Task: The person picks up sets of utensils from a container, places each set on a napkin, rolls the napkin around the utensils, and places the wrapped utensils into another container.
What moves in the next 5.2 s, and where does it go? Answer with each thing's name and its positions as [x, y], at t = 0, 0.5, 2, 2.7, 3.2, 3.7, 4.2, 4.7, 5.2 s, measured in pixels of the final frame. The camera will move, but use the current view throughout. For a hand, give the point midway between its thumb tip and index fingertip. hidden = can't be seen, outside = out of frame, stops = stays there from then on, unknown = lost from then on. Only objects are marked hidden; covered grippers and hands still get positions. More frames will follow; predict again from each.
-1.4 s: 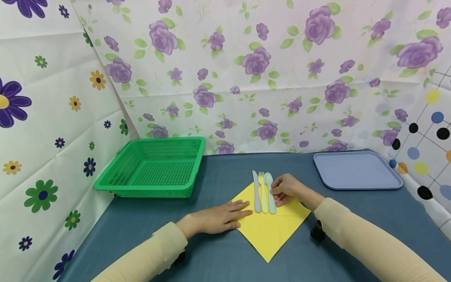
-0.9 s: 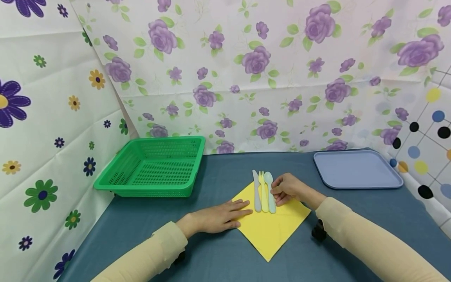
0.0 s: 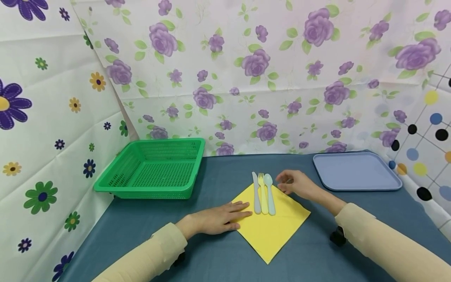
right hand: [273, 182] [274, 186] [275, 206] [274, 229] [274, 234] [275, 234] unknown

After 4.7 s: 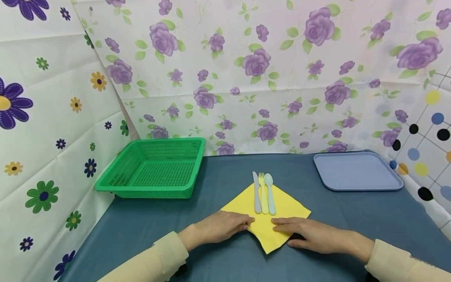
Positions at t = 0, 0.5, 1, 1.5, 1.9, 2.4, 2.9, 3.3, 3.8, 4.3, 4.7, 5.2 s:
yellow paper napkin: [266, 218] [265, 217] [265, 213] [266, 205] [265, 201] stops
left hand: [247, 225] [248, 225] [246, 221] [246, 205] [245, 199] [243, 196] [244, 195] [244, 194] [257, 198] [260, 202] stops
right hand: [275, 234] [275, 224] [277, 218] [278, 205] [277, 198] [274, 192] [273, 190] [273, 190] [273, 191] [273, 192] [272, 190] [265, 189]

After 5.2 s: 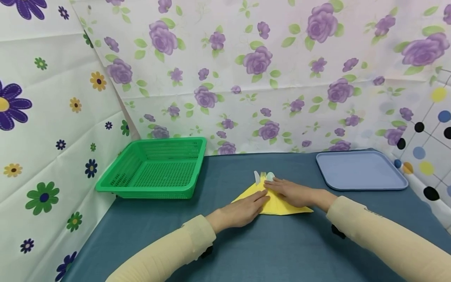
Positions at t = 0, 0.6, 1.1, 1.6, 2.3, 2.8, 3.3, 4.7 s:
left hand: [263, 201] [265, 203] [267, 204] [268, 205] [267, 205] [265, 203] [259, 204] [247, 211]
right hand: [267, 189] [271, 192] [283, 214] [295, 222] [297, 213] [269, 195] [264, 199] [259, 198]

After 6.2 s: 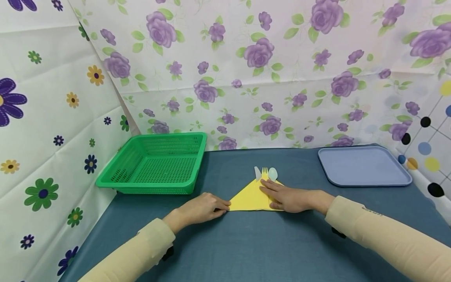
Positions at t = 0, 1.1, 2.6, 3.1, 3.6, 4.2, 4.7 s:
left hand: [226, 209] [258, 203] [267, 199] stops

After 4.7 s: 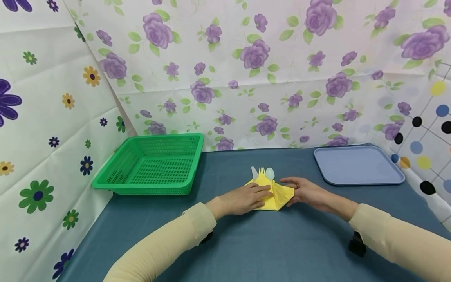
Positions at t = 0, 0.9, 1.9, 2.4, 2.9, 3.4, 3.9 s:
left hand: [265, 198] [258, 188] [259, 195] [256, 207] [251, 208] stops
right hand: [278, 185] [267, 195] [264, 200] [264, 200] [261, 193] stops

